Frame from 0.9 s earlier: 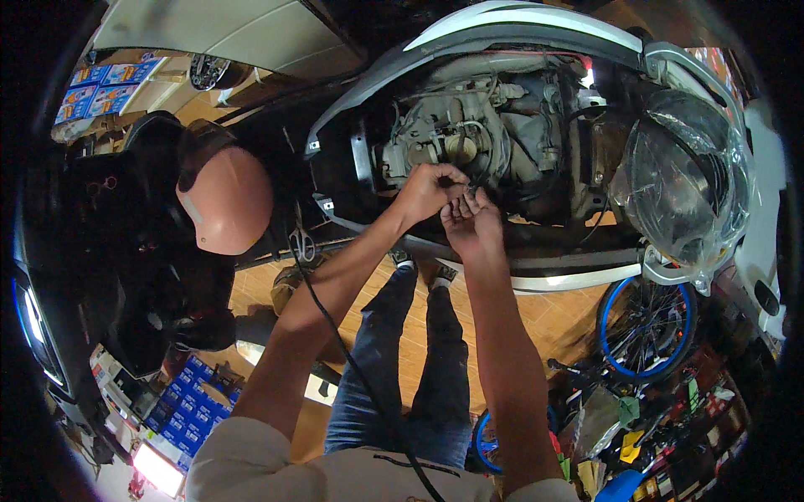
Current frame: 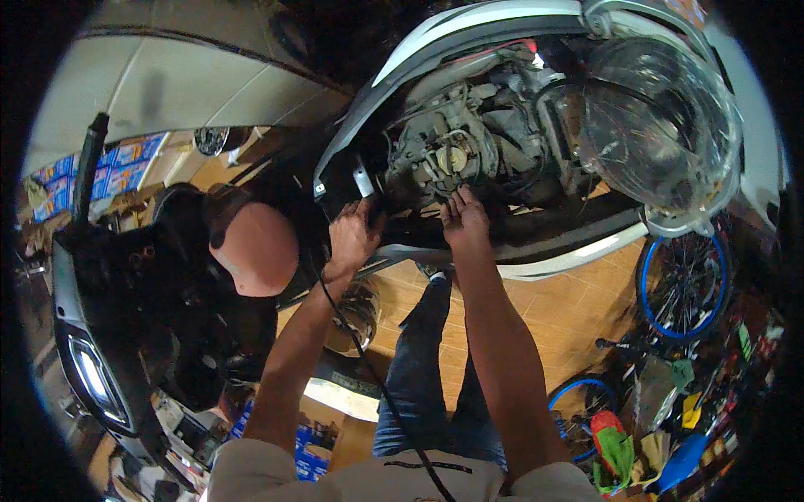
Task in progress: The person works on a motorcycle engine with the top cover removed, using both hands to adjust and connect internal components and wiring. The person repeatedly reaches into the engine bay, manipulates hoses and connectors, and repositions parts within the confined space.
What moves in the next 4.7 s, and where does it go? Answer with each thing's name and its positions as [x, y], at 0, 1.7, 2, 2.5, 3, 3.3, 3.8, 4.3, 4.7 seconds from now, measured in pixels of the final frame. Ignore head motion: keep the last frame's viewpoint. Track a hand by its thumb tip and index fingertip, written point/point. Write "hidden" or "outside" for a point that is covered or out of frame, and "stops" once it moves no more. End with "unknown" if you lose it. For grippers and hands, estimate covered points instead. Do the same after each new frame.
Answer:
right hand: [464, 189]/[462, 186] [472, 172]/[465, 169] [469, 174]/[461, 170] [464, 170]/[453, 174] stops

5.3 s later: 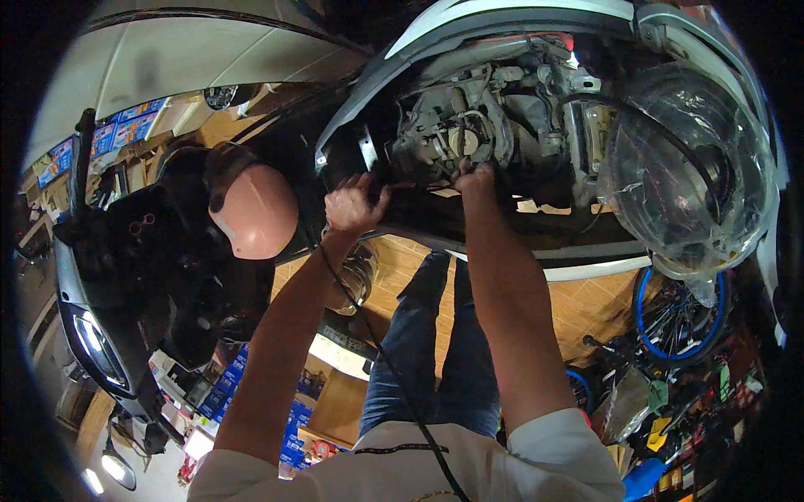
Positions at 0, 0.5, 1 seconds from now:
right hand: [484, 155]/[473, 154] [498, 145]/[484, 135] [532, 167]/[531, 163]

